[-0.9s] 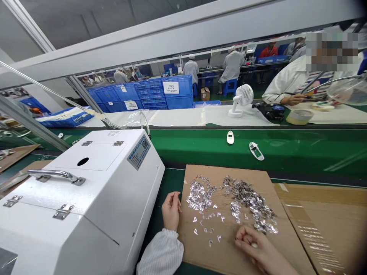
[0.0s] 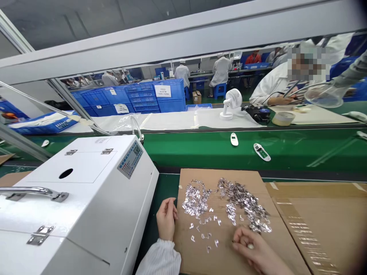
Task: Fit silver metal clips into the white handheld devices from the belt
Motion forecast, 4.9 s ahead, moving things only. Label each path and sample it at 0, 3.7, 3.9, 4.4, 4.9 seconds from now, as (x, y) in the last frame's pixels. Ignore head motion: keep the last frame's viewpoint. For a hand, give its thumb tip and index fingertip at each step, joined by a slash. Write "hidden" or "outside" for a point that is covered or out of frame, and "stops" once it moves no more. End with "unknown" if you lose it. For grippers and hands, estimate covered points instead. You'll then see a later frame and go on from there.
small screwdriver with cream handle: (251, 246) (257, 217) (252, 200) (236, 199) (235, 203)
white handheld device: hidden (194, 153) (207, 173) (207, 191) (208, 193)
left hand: (173, 199)/(175, 200) (193, 149)/(197, 141) (205, 164)/(203, 154) (200, 177)/(203, 166) (203, 179)/(203, 167)
right hand: (228, 241)/(236, 244) (233, 206)/(234, 209) (227, 188)/(228, 188) (216, 193)/(215, 191) (216, 196)/(214, 195)

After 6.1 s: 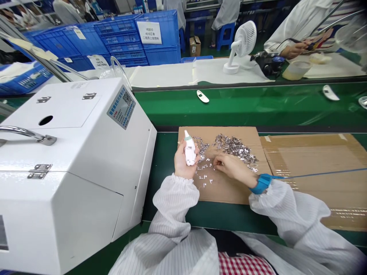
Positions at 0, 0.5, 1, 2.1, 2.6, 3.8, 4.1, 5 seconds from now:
small screwdriver with cream handle: hidden hidden (231, 153) hidden (254, 167) (243, 169) (255, 168) (258, 166)
white handheld device: (190, 149) (198, 155) (204, 157) (212, 163) (236, 177) (234, 174) stops
left hand: (187, 141)/(190, 139) (196, 144)/(195, 139) (199, 146)/(200, 141) (206, 150)/(206, 144) (225, 165)/(225, 162) stops
right hand: (217, 166)/(215, 168) (218, 167)/(216, 169) (216, 154)/(216, 156) (212, 159)/(211, 163) (286, 134)/(281, 166) (260, 150)/(259, 175) (292, 137)/(285, 170) (298, 137)/(292, 169)

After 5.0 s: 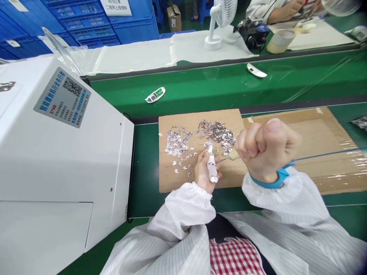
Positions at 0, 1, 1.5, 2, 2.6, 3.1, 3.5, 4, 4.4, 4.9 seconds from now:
small screwdriver with cream handle: (232, 155) (225, 156) (250, 150) (250, 149) (250, 148) (238, 133) (235, 140) hidden hidden hidden
white handheld device: (212, 164) (210, 163) (202, 156) (158, 75) (174, 74) stops
white handheld device: (155, 95) (155, 95) (155, 95) (155, 95) (205, 61) (220, 104) (208, 129) (193, 144) (156, 152) (168, 159)
left hand: (208, 154)/(209, 149) (209, 153)/(208, 150) (198, 143)/(200, 139) (170, 83)/(163, 80) (191, 93)/(196, 88) (203, 103)/(204, 98) (207, 112)/(204, 107) (190, 120)/(193, 117) (156, 138)/(161, 135) (174, 143)/(175, 141)
right hand: (270, 118)/(265, 154) (256, 130)/(253, 161) (252, 115)/(255, 134) (219, 148)/(217, 152) (232, 143)/(231, 142) (216, 130)/(212, 128) (215, 136)/(207, 135) (209, 143)/(200, 134) (200, 152)/(199, 154) (201, 152)/(199, 154)

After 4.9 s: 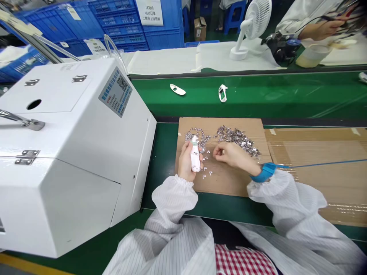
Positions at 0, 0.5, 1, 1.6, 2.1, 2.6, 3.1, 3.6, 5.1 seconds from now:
small screwdriver with cream handle: hidden (224, 152) (223, 153) (251, 162) (245, 161) (242, 161) (254, 160) (246, 162) (287, 164)
white handheld device: (195, 154) (209, 158) (211, 160) (228, 167) (228, 168) (229, 169) (228, 169) (228, 169) (224, 79)
left hand: (192, 142)/(194, 141) (204, 142)/(206, 138) (207, 144)/(209, 140) (224, 156)/(223, 155) (225, 156)/(224, 156) (224, 158)/(224, 156) (221, 158)/(223, 156) (222, 158)/(223, 155) (198, 85)/(198, 85)
right hand: (217, 156)/(215, 158) (212, 157)/(212, 159) (212, 157)/(213, 162) (298, 131)/(279, 166) (280, 134)/(268, 165) (269, 136)/(261, 166) (306, 122)/(284, 157) (271, 136)/(265, 166) (297, 128)/(292, 149)

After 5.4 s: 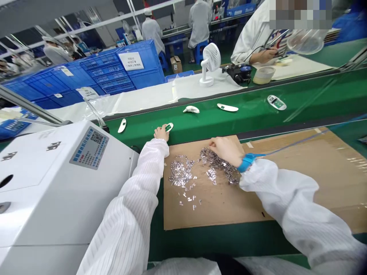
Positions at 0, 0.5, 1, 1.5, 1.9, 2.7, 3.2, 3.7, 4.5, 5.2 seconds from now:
small screwdriver with cream handle: (253, 183) (243, 180) (235, 178) (236, 170) (221, 176) hidden hidden hidden (211, 185) (210, 209)
white handheld device: (167, 128) (164, 128) (183, 155) (188, 176) (182, 192) (183, 198) (161, 197) (169, 200) (189, 203) (212, 207)
left hand: (169, 133)/(168, 127) (166, 131)/(169, 127) (172, 159)/(175, 152) (202, 161)/(195, 152) (187, 159)/(192, 150) (189, 161)/(195, 153) (167, 169)/(171, 168) (177, 175)/(180, 171) (193, 177)/(195, 169) (210, 185)/(211, 189)
right hand: (211, 147)/(211, 148) (215, 148)/(214, 150) (226, 178)/(220, 176) (215, 168)/(213, 162) (204, 175)/(198, 174) (205, 179)/(199, 179) (206, 197)/(205, 197) (209, 199)/(207, 201) (199, 188)/(200, 192) (230, 175)/(215, 193)

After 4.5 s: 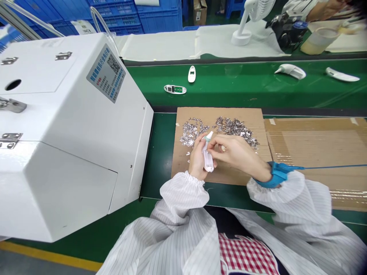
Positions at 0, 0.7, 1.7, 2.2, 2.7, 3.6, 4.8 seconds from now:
small screwdriver with cream handle: (223, 148) (239, 155) (241, 155) (255, 142) hidden hidden (247, 145)
white handheld device: (208, 153) (222, 166) (222, 165) (206, 130) (205, 45) (222, 71) (222, 71)
white handheld device: (175, 89) (175, 89) (175, 89) (175, 89) (175, 89) hidden (226, 142)
left hand: (205, 138)/(208, 132) (218, 151)/(219, 154) (218, 152)/(218, 154) (202, 125)/(199, 120) (190, 78)/(189, 69) unknown
right hand: (210, 149)/(210, 152) (289, 115)/(246, 143) (273, 120)/(264, 156) (239, 136)/(237, 136) (226, 147)/(223, 151) (224, 149)/(221, 152) (226, 144)/(227, 141)

